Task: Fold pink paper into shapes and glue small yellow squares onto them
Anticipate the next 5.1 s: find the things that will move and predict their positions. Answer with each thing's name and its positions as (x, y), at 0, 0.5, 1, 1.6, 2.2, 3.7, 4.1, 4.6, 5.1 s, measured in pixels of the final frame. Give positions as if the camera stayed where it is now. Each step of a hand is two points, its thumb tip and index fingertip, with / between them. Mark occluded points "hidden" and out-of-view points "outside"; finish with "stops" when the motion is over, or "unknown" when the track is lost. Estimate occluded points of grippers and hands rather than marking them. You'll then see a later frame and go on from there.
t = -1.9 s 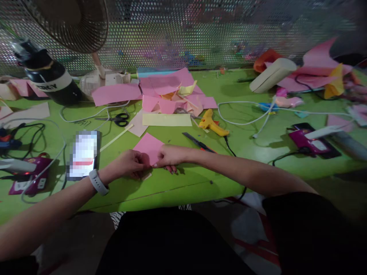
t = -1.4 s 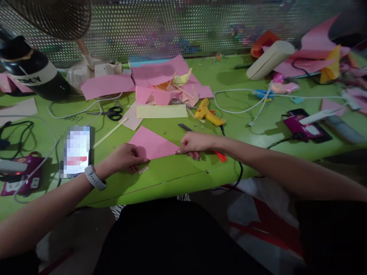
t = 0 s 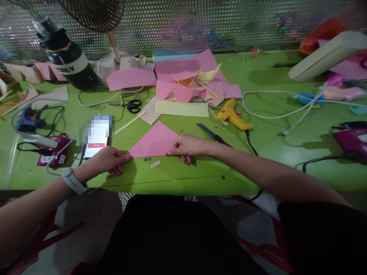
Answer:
pink paper folded into a triangle: (158, 141) (158, 142) (159, 137) (159, 135) (159, 134) (160, 132) (160, 132) (161, 131) (161, 130)
left hand: (136, 159)/(121, 167) (125, 163)/(113, 175) (139, 156)/(149, 151) (136, 152)/(147, 150) (145, 148)/(147, 149) (168, 169)/(165, 137) (168, 168)/(165, 137) (168, 168)/(168, 139) (168, 166)/(170, 138)
right hand: (164, 157)/(178, 157) (164, 158)/(178, 156) (180, 150)/(174, 152) (174, 149)/(173, 150) (176, 145)/(173, 146) (174, 142)/(177, 143) (177, 142)/(180, 144) (182, 140)/(186, 142) (195, 138)/(197, 140)

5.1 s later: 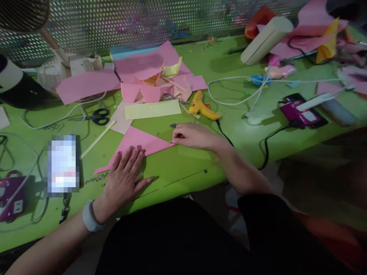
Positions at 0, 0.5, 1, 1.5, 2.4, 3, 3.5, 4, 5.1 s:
pink paper folded into a triangle: (136, 141) (138, 141) (138, 142) (136, 145) (134, 149) stops
left hand: (152, 178)/(147, 150) (152, 178)/(149, 151) (154, 182)/(148, 151) (156, 185)/(147, 153) (112, 164)/(112, 168) (109, 167)/(108, 172) (110, 166)/(109, 171) (109, 168)/(107, 172) (109, 169)/(112, 167)
right hand: (173, 141)/(175, 143) (174, 141)/(178, 143) (176, 143)/(181, 141) (173, 146)/(166, 147) (153, 182)/(140, 152) stops

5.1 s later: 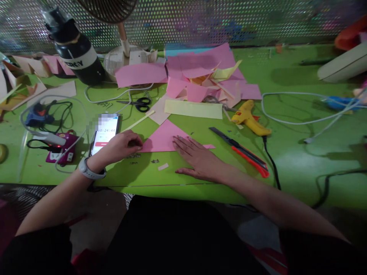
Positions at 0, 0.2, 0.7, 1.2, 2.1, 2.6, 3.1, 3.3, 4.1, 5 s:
pink paper folded into a triangle: (166, 137) (166, 137) (166, 137) (167, 134) (169, 137) (169, 138) (174, 136) (165, 135) (169, 137) (161, 137)
left hand: (141, 147)/(142, 147) (139, 146)/(152, 140) (141, 157)/(163, 146) (165, 177)/(166, 142) (155, 182)/(147, 143) (151, 182)/(142, 146) (190, 181)/(177, 136) (205, 174)/(190, 137) (160, 179)/(153, 142) (160, 181)/(156, 144)
right hand: (176, 173)/(173, 142) (176, 173)/(172, 142) (176, 173)/(171, 141) (175, 173)/(170, 141) (194, 173)/(200, 140) (200, 173)/(204, 141) (199, 172)/(203, 140) (199, 169)/(203, 141) (201, 171)/(203, 140) (156, 154)/(169, 156)

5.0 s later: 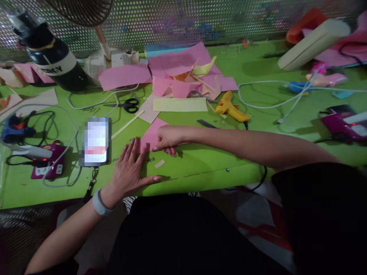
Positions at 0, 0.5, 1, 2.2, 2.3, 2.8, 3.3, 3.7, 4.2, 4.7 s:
pink paper folded into a triangle: (154, 135) (162, 134) (165, 134) (163, 134) (162, 135) (161, 137) (164, 133) (163, 131) (165, 132) (166, 132)
left hand: (159, 179)/(149, 143) (158, 177)/(151, 142) (157, 172)/(151, 141) (164, 149)/(151, 161) (158, 149)/(145, 162) (137, 154)/(122, 169) (165, 169)/(164, 141) (169, 174)/(168, 141) (167, 171)/(168, 140) (162, 170)/(163, 139)
right hand: (151, 153)/(164, 154) (186, 146)/(204, 145) (181, 144)/(196, 146) (174, 149)/(189, 150) (175, 149)/(189, 150) (173, 151)/(188, 151) (174, 146)/(186, 150) (168, 144)/(182, 149) (196, 138)/(210, 142) (193, 145)/(195, 143)

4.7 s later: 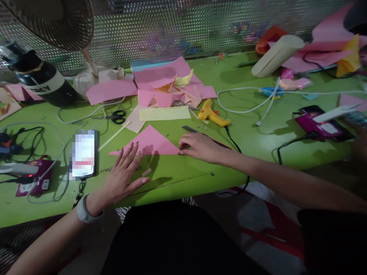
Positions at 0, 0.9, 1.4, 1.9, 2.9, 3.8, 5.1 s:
pink paper folded into a triangle: (151, 142) (148, 145) (146, 141) (147, 145) (149, 148) (145, 147) (148, 150)
left hand: (147, 179)/(146, 150) (148, 155)/(152, 158) (146, 153)/(143, 155) (137, 160)/(143, 156) (130, 151)/(131, 139) (139, 138)/(140, 140) (146, 146)/(146, 152)
right hand: (179, 153)/(181, 151) (174, 168)/(176, 170) (155, 167)/(145, 171) (153, 165)/(146, 168) (157, 169)/(153, 174) (163, 144)/(152, 125) (166, 148)/(157, 143)

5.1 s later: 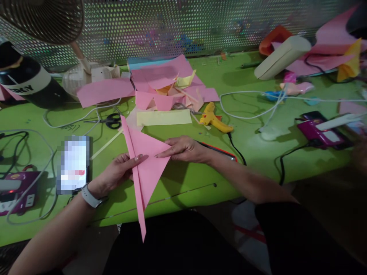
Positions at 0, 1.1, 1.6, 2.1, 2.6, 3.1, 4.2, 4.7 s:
pink paper folded into a triangle: (147, 163) (148, 156) (146, 154) (146, 153) (147, 152) (146, 150) (151, 176) (153, 182)
left hand: (146, 158)/(145, 164) (146, 163)/(145, 169) (147, 164)/(147, 168) (149, 163)/(143, 173) (147, 162)/(146, 167) (139, 155)/(138, 169) (165, 158)/(159, 164) (164, 164)/(154, 171)
right hand: (167, 161)/(158, 156) (167, 158)/(165, 153) (167, 151)/(166, 148) (168, 152)/(168, 149) (167, 151)/(169, 140) (168, 144)/(167, 137) (167, 148)/(164, 142) (162, 157)/(163, 159)

